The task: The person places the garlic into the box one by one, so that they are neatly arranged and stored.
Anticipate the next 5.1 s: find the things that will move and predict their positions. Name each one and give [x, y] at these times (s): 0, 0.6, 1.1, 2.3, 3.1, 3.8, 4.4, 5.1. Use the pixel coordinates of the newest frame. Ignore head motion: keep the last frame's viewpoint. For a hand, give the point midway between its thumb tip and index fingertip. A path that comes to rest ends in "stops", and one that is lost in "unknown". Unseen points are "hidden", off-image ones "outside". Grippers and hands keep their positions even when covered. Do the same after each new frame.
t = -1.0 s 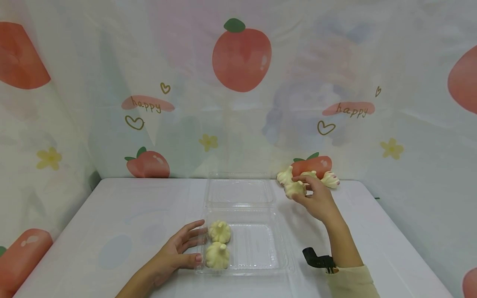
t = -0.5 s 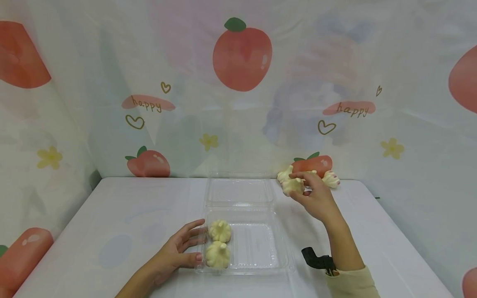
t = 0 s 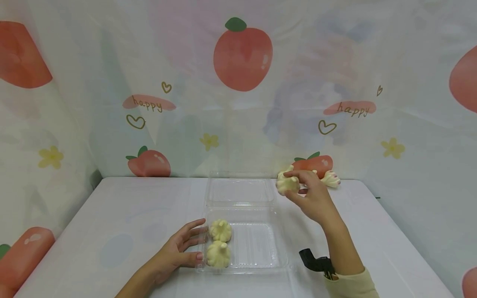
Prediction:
white garlic bulb: [288, 185] [279, 187] [270, 191] [248, 207] [241, 218] [240, 225] [241, 229] [241, 230]
right hand: [293, 184] [284, 186] [275, 191] [253, 207] [246, 217] [247, 223] stops

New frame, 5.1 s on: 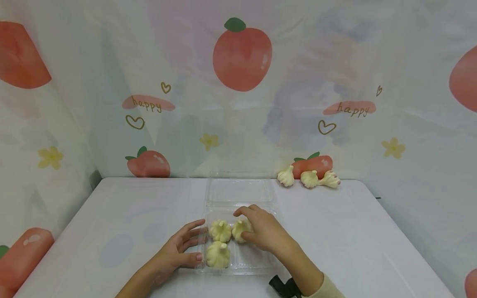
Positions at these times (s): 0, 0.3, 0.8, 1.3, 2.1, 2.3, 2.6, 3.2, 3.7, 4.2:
right hand: [248, 225] [247, 222] [252, 211] [269, 197] [295, 185] [300, 182] [311, 178] [324, 171] [323, 169] [313, 175]

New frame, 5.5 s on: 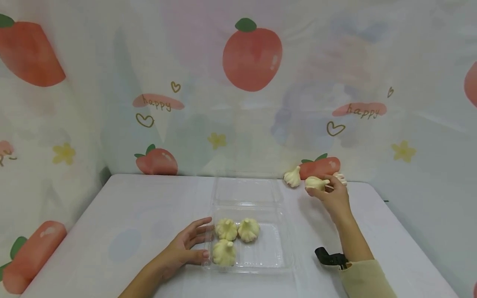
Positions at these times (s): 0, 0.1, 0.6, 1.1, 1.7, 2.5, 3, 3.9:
white garlic bulb: [315, 185] [313, 185] [300, 187] [294, 188] [285, 192] [270, 204] [261, 216] [250, 237]
right hand: [321, 181] [318, 182] [306, 184] [298, 186] [289, 192] [274, 204] [264, 215] [253, 240]

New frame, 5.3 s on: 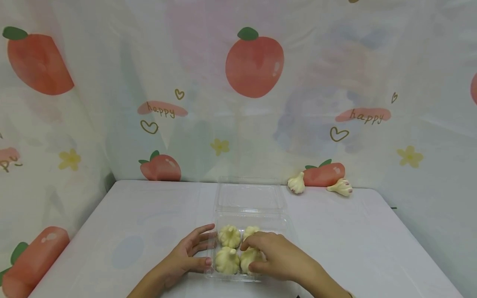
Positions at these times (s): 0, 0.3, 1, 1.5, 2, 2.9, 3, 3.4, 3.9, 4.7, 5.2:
right hand: [253, 259] [257, 251] [276, 222] [286, 210] [295, 200] [306, 194] [307, 193] [312, 192] [318, 191] [319, 189] [318, 183]

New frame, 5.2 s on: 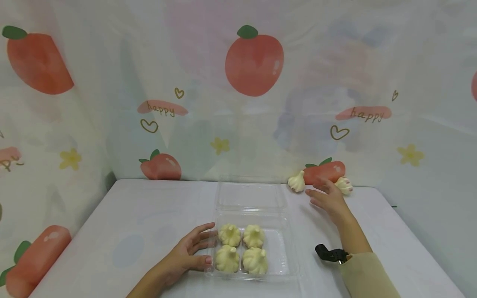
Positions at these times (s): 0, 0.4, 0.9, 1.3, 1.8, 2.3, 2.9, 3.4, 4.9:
white garlic bulb: [297, 182] [297, 182] [295, 182] [291, 185] [294, 186] [303, 187] [299, 191] [293, 192] [280, 211]
right hand: [319, 182] [313, 177] [303, 177] [298, 180] [302, 181] [313, 182] [309, 187] [303, 188] [288, 210]

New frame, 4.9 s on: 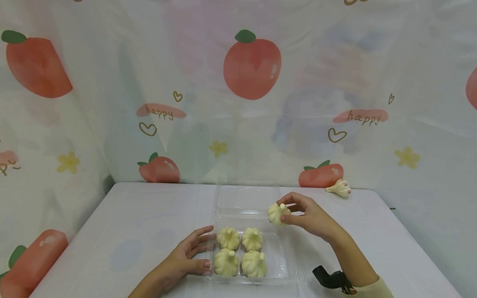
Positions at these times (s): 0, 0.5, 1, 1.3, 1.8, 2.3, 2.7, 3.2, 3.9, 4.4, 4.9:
white garlic bulb: [279, 214] [276, 219] [272, 229] [272, 233] [272, 240] stops
right hand: [287, 212] [284, 218] [281, 227] [281, 231] [281, 230] [281, 232] [287, 213] [297, 205] [312, 195] [323, 191] [332, 190]

